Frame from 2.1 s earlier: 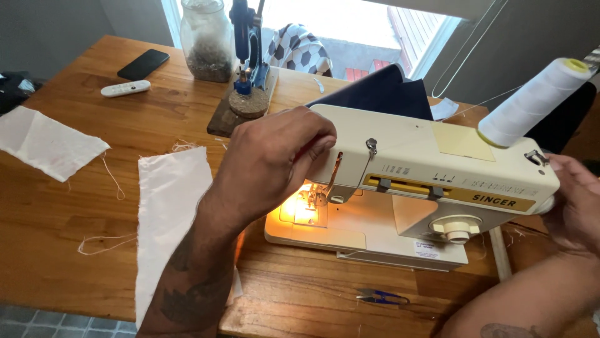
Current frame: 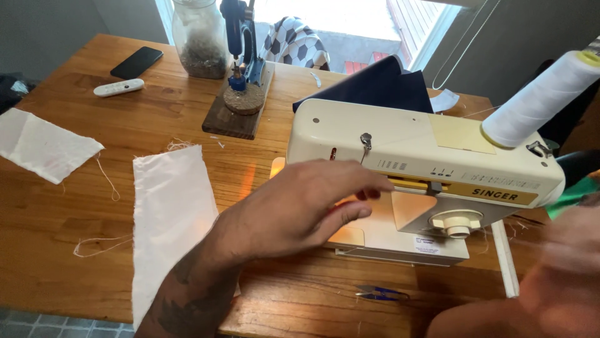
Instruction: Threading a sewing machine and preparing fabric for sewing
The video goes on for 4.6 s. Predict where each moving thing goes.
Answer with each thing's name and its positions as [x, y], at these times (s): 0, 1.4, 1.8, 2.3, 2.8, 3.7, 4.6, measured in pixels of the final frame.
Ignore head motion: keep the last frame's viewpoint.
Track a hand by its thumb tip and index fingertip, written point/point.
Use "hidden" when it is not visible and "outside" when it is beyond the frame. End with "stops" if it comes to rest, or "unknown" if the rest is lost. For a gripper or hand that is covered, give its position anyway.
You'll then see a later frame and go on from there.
white sewing thread: [382, 188] [370, 181] [356, 180] [356, 175] [344, 172] [337, 160] [286, 176]
left hand: [370, 205]/[389, 185] [368, 177]/[372, 175] [352, 167]/[353, 165] [354, 172]/[354, 171] [332, 169]/[334, 144] [338, 157]/[332, 151] [287, 143]/[285, 142]
right hand: [470, 337]/[502, 244] [357, 198]/[365, 170] [361, 184]/[364, 187] [355, 178]/[356, 180] [354, 168]/[356, 168] [339, 160]/[341, 159] [305, 276]/[307, 206]

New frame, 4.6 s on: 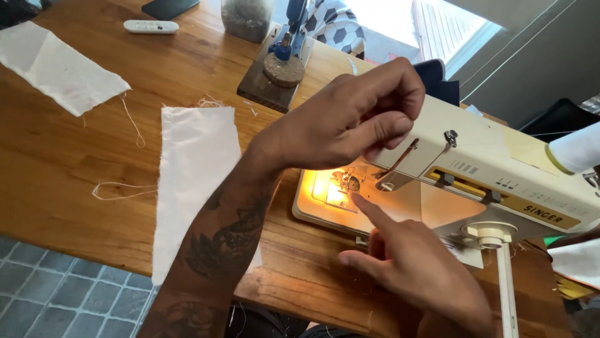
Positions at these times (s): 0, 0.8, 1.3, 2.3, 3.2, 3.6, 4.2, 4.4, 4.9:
white sewing thread: [394, 155] [347, 169] [328, 190] [348, 180] [337, 180] [346, 246] [323, 241] [327, 228] [318, 221]
left hand: [404, 120]/[404, 119] [333, 161]/[332, 160] [319, 186]/[318, 186] [345, 181]/[341, 183] [335, 186]/[335, 187] [342, 233]/[340, 235] [321, 245]/[317, 244] [322, 234]/[319, 234] [322, 227]/[314, 228]
right hand: [344, 258]/[350, 190] [367, 218]/[389, 194] [340, 234]/[343, 212] [377, 268]/[372, 255] [377, 292]/[370, 280] [356, 270]/[354, 257] [329, 252]/[327, 236] [333, 236]/[332, 227] [319, 231]/[320, 218]

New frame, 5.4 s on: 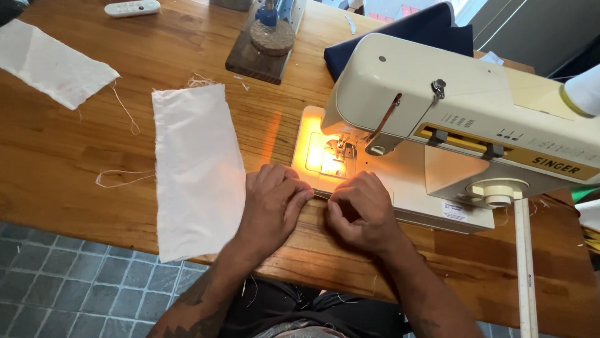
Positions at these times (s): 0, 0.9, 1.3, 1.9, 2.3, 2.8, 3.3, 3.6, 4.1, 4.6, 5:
white sewing thread: [322, 194] [327, 198] [328, 197] [326, 196] [377, 161] [350, 149] [350, 155] [351, 155] [351, 157] [354, 159] [350, 156]
left hand: [314, 192]/[307, 194] [327, 201]/[320, 200] [326, 195]/[320, 198] [325, 193]/[321, 197] [318, 145]/[316, 141] [322, 140]/[326, 140] stops
right hand: [327, 200]/[330, 200] [325, 201]/[327, 199] [328, 198]/[331, 196] [327, 197]/[328, 194] [378, 161]/[384, 166] [353, 154]/[356, 159] [340, 158]/[351, 172] [340, 158]/[352, 170] [344, 157]/[353, 168] [350, 157]/[360, 170] [348, 153]/[362, 169]

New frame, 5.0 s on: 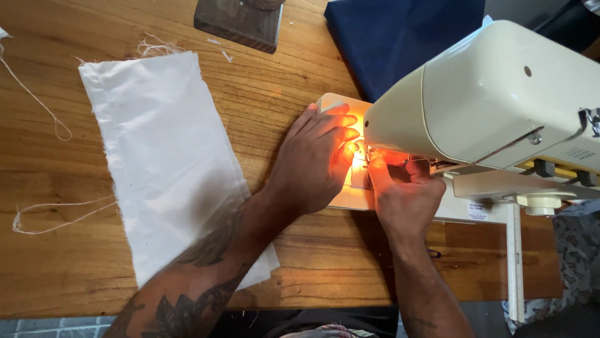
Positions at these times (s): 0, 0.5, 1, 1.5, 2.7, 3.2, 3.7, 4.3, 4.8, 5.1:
white sewing thread: [373, 156] [373, 156] [369, 159] [366, 151] [363, 137] [362, 152] [381, 149] [364, 155] [373, 137] [378, 145]
left hand: [351, 144]/[353, 140] [356, 147]/[355, 141] [358, 160]/[343, 142] [362, 140]/[343, 133] [353, 146]/[336, 143] [356, 141]/[346, 136] [354, 140]/[347, 137] [356, 141]/[347, 137] [358, 142]/[347, 145] [355, 140]/[347, 128]
right hand: [371, 152]/[388, 172] [374, 149]/[387, 161] [375, 160]/[379, 148] [381, 173]/[376, 144] [374, 149]/[377, 157] [360, 174]/[367, 168] [397, 158]/[405, 169] [367, 177]/[368, 172] [376, 149]/[386, 172] [379, 151]/[385, 158]

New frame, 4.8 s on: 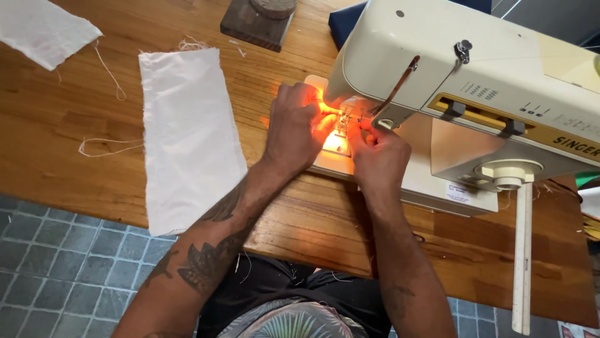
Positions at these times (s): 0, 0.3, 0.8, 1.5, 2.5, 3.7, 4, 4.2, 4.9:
white sewing thread: [349, 116] [349, 121] [350, 120] [335, 130] [346, 117] [334, 138] [334, 129] [323, 120] [310, 117]
left hand: [333, 119]/[324, 120] [329, 115]/[321, 104] [333, 120]/[326, 119] [335, 118]/[326, 119] [336, 122]/[333, 121] [329, 117]/[325, 116] [314, 111]/[308, 112] [297, 100]/[292, 106] [279, 103]/[278, 102]
right hand: [355, 130]/[363, 150] [351, 127]/[358, 134] [354, 131]/[357, 135] [333, 141]/[335, 135] [348, 133]/[349, 143] [329, 157]/[333, 152] [345, 151]/[349, 142] [346, 149]/[354, 139] [358, 142]/[369, 159]

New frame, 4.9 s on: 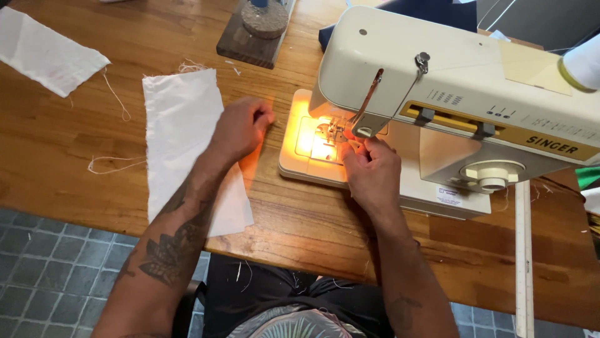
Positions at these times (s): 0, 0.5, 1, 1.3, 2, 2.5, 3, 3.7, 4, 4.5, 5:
white sewing thread: [300, 128] [318, 120] [325, 126] [313, 121] [316, 122] [304, 117] [309, 115] [327, 130] [329, 130] [312, 134] [284, 133]
blue thread snips: hidden hidden [393, 241] [393, 241] [393, 241] [393, 241] [393, 241] [383, 244] [349, 221] [345, 230] [388, 239]
left hand: [272, 116]/[270, 116] [303, 119]/[305, 111] [322, 130]/[316, 115] [303, 127]/[299, 126] [316, 128]/[299, 129] [288, 112]/[292, 114] [297, 101]/[299, 105] [328, 136]/[326, 124] [329, 133]/[309, 130] [305, 140]/[306, 112] [264, 133]/[260, 131]
right hand: [347, 150]/[358, 166] [359, 145]/[363, 151] outside/[588, 118] outside outside outside outside [382, 242]/[378, 235] [348, 221]/[343, 214] [344, 233]/[340, 226] [385, 240]/[383, 233]

